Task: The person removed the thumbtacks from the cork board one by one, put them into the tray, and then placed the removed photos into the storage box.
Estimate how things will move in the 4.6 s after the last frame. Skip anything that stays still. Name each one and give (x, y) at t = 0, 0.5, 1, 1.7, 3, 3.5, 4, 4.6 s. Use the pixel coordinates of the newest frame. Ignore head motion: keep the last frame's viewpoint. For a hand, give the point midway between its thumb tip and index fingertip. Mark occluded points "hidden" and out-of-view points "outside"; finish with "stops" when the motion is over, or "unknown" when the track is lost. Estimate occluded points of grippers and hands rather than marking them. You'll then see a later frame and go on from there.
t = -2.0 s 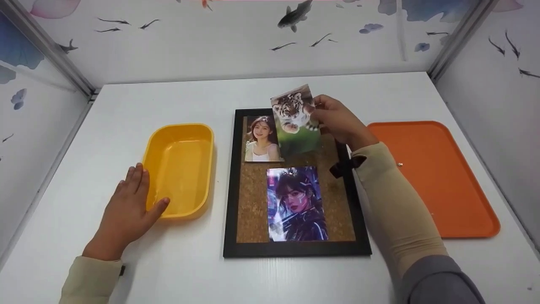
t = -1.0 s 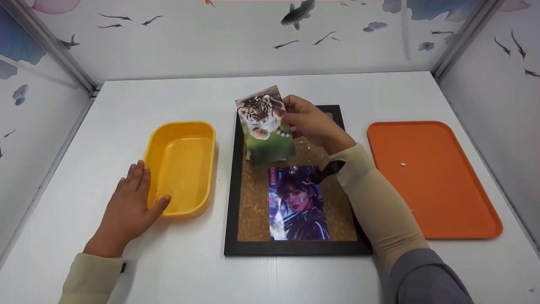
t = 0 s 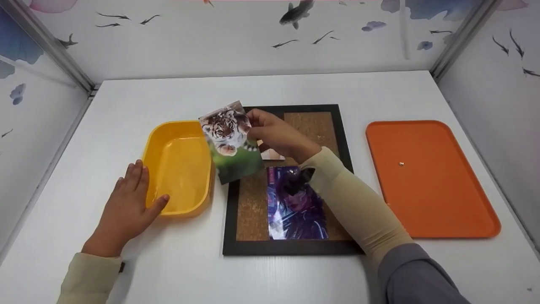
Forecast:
tiger photo: (231, 143) (220, 142) (212, 142) (202, 143) (185, 152) (179, 159) (176, 162) (175, 164)
right hand: (249, 132) (238, 133) (229, 131) (217, 131) (197, 140) (192, 148) (189, 151) (186, 154)

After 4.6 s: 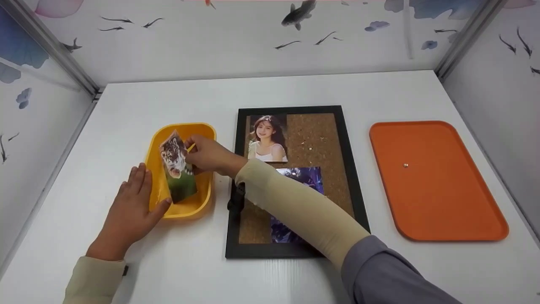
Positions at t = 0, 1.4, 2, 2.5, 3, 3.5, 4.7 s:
tiger photo: (178, 167) (177, 177) (178, 179) (174, 182) (177, 186) (182, 185) (182, 185)
right hand: (189, 157) (188, 161) (189, 164) (181, 166) (184, 173) (193, 171) (255, 141)

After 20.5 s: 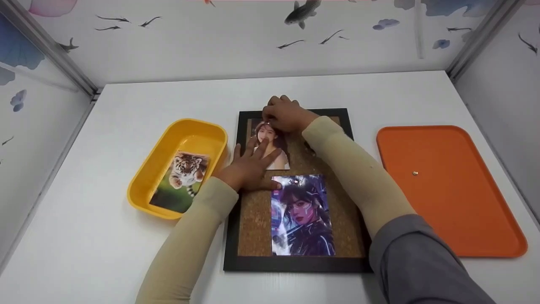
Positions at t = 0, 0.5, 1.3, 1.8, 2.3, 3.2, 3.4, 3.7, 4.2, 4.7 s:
small metal thumbtack: (267, 123) (267, 123) (267, 122) (267, 122) (267, 120) (267, 123) (268, 128) (271, 134) (278, 132) (277, 134)
right hand: (271, 123) (272, 123) (272, 124) (273, 124) (271, 122) (272, 127) (273, 131) (276, 139) (283, 140) (284, 144)

